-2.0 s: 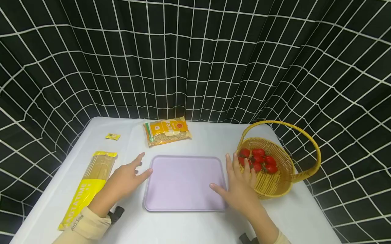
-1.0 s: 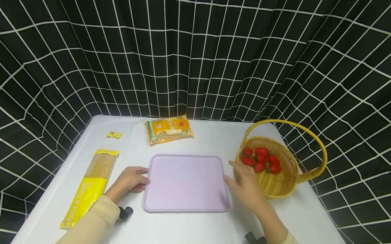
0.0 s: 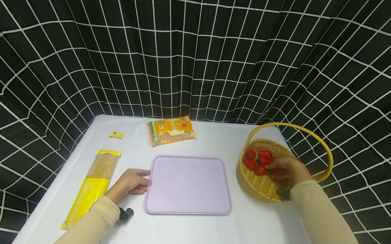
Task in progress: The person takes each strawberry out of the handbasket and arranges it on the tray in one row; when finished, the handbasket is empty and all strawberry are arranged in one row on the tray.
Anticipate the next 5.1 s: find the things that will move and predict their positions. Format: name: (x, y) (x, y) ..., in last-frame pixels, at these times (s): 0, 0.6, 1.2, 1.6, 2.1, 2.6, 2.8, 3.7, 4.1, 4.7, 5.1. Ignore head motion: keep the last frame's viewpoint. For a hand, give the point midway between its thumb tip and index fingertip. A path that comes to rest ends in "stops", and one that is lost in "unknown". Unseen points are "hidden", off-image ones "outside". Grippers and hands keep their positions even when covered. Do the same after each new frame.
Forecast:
red strawberry: (260, 171) (255, 166) (253, 165) (262, 162) (174, 169) (161, 165) stops
right hand: (270, 169) (261, 166) (258, 162) (263, 158) (180, 164) (168, 162) (167, 162) (238, 159) (261, 163) (249, 166) (259, 163)

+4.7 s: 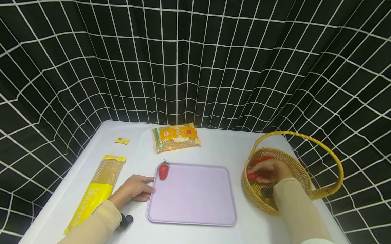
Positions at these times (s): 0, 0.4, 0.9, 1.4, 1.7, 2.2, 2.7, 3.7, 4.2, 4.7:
red strawberry: (252, 176) (262, 175) (238, 170) (182, 174) (177, 172) stops
red strawberry: (284, 184) (284, 184) (284, 184) (284, 184) (284, 184) (284, 184) (282, 183) (278, 183) (276, 179) (227, 169)
right hand: (255, 175) (265, 172) (240, 166) (188, 171) (182, 169) (180, 170) (232, 161) (284, 177) (278, 177) (233, 168)

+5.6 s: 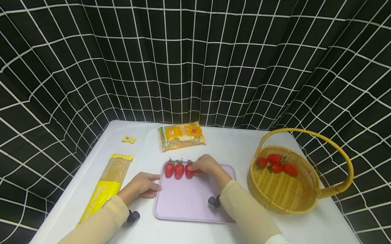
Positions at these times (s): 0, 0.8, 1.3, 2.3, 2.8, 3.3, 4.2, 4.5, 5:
red strawberry: (276, 167) (276, 167) (276, 167) (273, 173) (285, 175) (231, 179) (199, 172) stops
right hand: (195, 169) (268, 161) (275, 163) (273, 170) (284, 173) (235, 177) (206, 171) (221, 168) (277, 168)

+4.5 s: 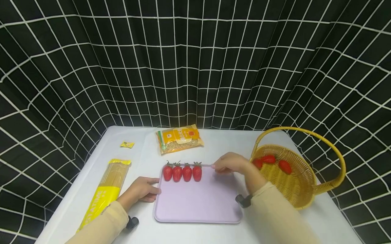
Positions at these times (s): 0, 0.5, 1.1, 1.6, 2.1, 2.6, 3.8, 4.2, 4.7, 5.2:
red strawberry: (257, 163) (257, 163) (256, 164) (266, 163) (259, 162) (214, 171) (206, 173) stops
right hand: (218, 168) (272, 166) (258, 163) (267, 162) (257, 160) (219, 170) (246, 162) (281, 156) (269, 156) (271, 155)

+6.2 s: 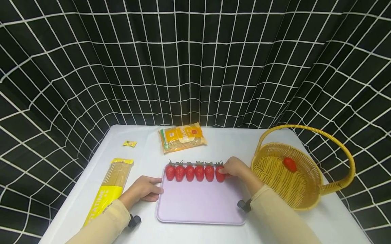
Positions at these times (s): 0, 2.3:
red strawberry: (290, 164) (265, 155)
right hand: (226, 172) (267, 153)

